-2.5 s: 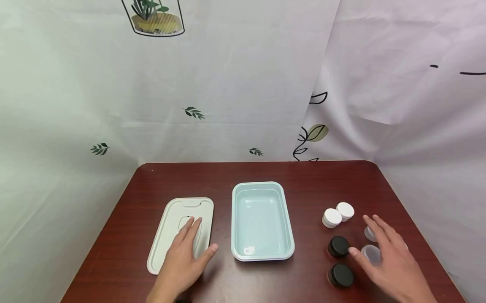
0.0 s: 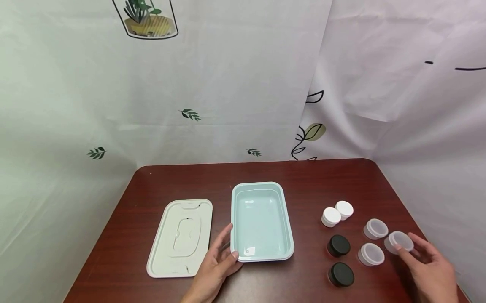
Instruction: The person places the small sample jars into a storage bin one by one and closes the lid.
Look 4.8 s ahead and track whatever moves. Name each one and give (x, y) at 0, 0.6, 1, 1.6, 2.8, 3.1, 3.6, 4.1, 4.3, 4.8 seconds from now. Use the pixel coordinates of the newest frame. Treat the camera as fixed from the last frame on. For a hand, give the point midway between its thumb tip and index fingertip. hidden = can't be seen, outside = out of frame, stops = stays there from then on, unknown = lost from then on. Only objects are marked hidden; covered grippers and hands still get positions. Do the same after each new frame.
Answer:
clear plastic sample jar: (399, 243) (384, 218) (346, 203) (287, 200) (244, 202) stops
right hand: (405, 239) (389, 217) (349, 202) (285, 201) (241, 203) (242, 204) (242, 204) (245, 200) (248, 197) (280, 195)

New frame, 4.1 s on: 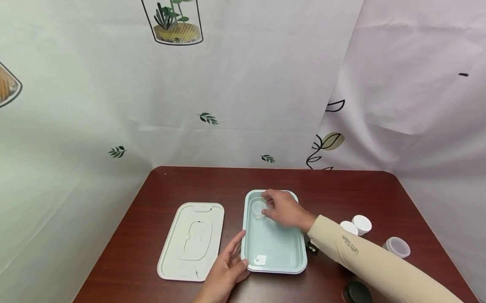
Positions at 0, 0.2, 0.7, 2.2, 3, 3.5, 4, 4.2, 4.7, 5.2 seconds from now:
clear plastic sample jar: (397, 248) (397, 248) (397, 248) (395, 249) (398, 245) (385, 222) (330, 212) (310, 212) (278, 213) (261, 219)
right hand: (259, 206) (262, 203) (296, 203) (402, 245) (404, 243) (389, 223) (333, 211) (311, 212) (277, 215) (259, 220)

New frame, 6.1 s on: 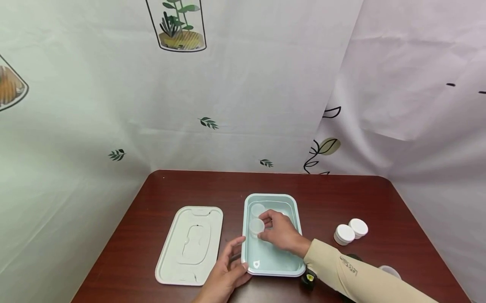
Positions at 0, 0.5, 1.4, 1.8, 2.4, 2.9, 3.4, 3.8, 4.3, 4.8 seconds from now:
clear plastic sample jar: (389, 274) (389, 274) (389, 274) (389, 274) (389, 274) (389, 274) (387, 278) (387, 277) (389, 276) (382, 253)
right hand: (255, 232) (256, 231) (287, 220) (333, 228) (403, 257) (399, 272) (391, 277) (390, 275) (391, 272) (384, 250)

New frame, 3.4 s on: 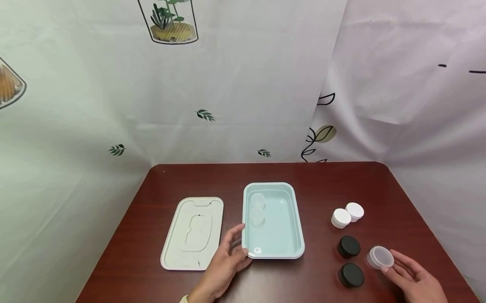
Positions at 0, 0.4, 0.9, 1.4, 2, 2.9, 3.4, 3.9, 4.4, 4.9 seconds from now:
clear plastic sample jar: (380, 258) (380, 257) (382, 256) (374, 233) (305, 215) (263, 224) (259, 228) stops
right hand: (387, 259) (386, 258) (387, 254) (378, 233) (305, 214) (262, 223) (256, 228) (256, 232) (257, 233) (261, 224)

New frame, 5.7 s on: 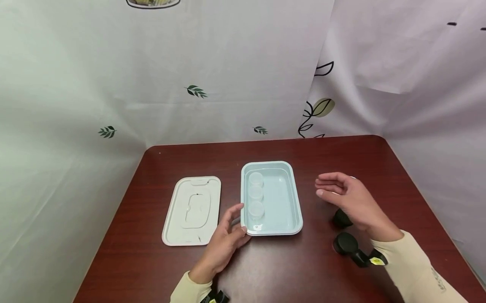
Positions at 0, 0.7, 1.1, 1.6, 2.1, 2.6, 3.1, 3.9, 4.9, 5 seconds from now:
sample jar with black lid: (345, 244) (345, 244) (345, 244) (345, 245) (344, 244) (347, 240) (337, 218) (285, 207) (265, 217) (264, 217)
right hand: (317, 186) (357, 212) (356, 234) (346, 242) (346, 242) (350, 237) (340, 216) (285, 206) (262, 220) (261, 220)

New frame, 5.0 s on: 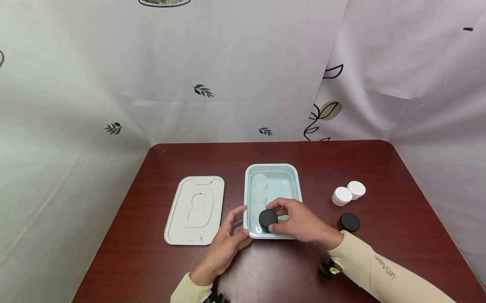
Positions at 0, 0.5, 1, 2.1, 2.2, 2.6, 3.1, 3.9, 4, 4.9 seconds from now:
right hand: (264, 222) (262, 226) (260, 227) (256, 225) (257, 223) (266, 211) (301, 197) (352, 208) (352, 211) (350, 219)

